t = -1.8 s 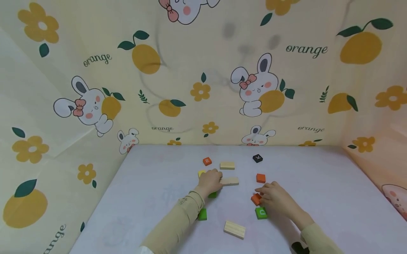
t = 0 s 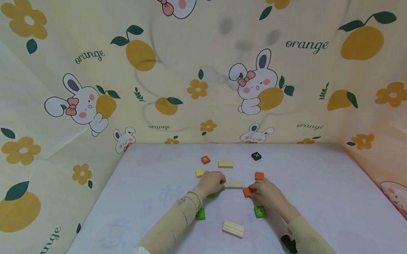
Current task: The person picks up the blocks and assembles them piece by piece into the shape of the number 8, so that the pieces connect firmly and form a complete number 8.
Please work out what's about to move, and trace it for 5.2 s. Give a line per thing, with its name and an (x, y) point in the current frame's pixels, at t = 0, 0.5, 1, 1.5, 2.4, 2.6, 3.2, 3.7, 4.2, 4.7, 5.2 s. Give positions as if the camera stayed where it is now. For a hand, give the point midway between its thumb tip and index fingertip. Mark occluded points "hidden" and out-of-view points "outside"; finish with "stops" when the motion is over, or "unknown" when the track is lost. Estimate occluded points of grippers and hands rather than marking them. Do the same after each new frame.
orange square tile: (259, 176) (259, 176) (259, 176) (259, 176) (259, 176) (259, 176) (260, 177) (257, 176) (248, 177) (245, 178) (244, 178)
right hand: (254, 193) (253, 193) (253, 193) (253, 194) (264, 177) (264, 175) (265, 177) (263, 178) (252, 178) (250, 179) (249, 180)

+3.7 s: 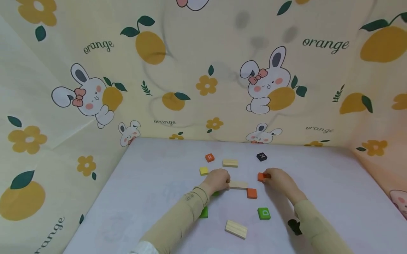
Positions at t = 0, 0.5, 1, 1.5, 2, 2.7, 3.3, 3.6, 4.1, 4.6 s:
orange square tile: (262, 177) (252, 178) stops
left hand: (232, 187) (232, 187) (232, 187) (232, 186) (231, 187) (231, 187) (233, 186) (230, 182) (211, 171) (205, 171)
right hand: (267, 179) (257, 179) stops

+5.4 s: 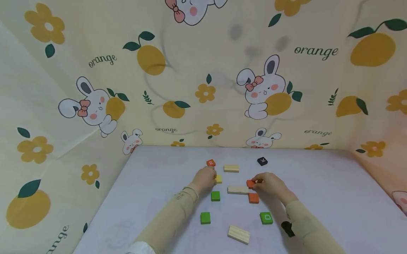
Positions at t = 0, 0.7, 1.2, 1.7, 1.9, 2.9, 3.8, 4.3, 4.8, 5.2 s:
left hand: (218, 180) (225, 182) (224, 182) (223, 182) (224, 182) (224, 182) (219, 194) (217, 197) (223, 198) (225, 198)

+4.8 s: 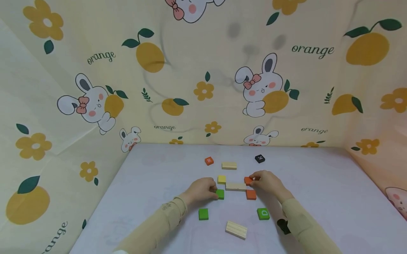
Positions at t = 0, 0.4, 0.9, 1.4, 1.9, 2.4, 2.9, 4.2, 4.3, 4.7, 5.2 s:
green tile with letter D: (263, 214) (263, 214) (263, 214) (263, 214) (263, 214) (263, 214) (263, 214) (259, 211) (257, 210) (253, 208) (250, 206)
right hand: (253, 182) (253, 182) (253, 182) (254, 182) (253, 181) (257, 187) (266, 204) (265, 213) (262, 212) (258, 210) (256, 208)

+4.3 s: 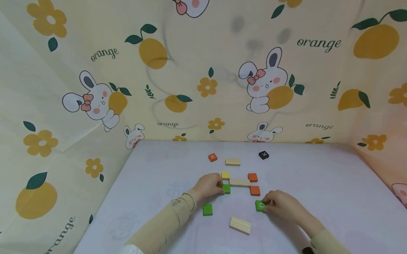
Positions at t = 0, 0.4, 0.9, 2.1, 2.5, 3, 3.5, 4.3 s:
green tile with letter D: (261, 206) (257, 203) (254, 202) stops
left hand: (227, 190) (227, 190) (227, 190) (227, 189) (227, 189) (227, 189) (220, 195) (208, 210)
right hand: (267, 208) (263, 205) (260, 204) stops

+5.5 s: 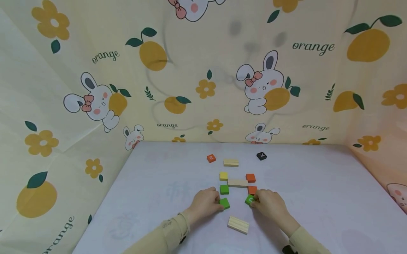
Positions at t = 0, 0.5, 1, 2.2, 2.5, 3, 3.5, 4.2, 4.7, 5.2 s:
long wooden block: (238, 225) (238, 225) (238, 225) (238, 225) (238, 225) (238, 225) (238, 225) (238, 224) (239, 213) (239, 210)
right hand: (256, 203) (257, 203) (257, 203) (257, 203) (257, 204) (257, 205) (249, 215) (246, 225) (249, 215) (248, 212)

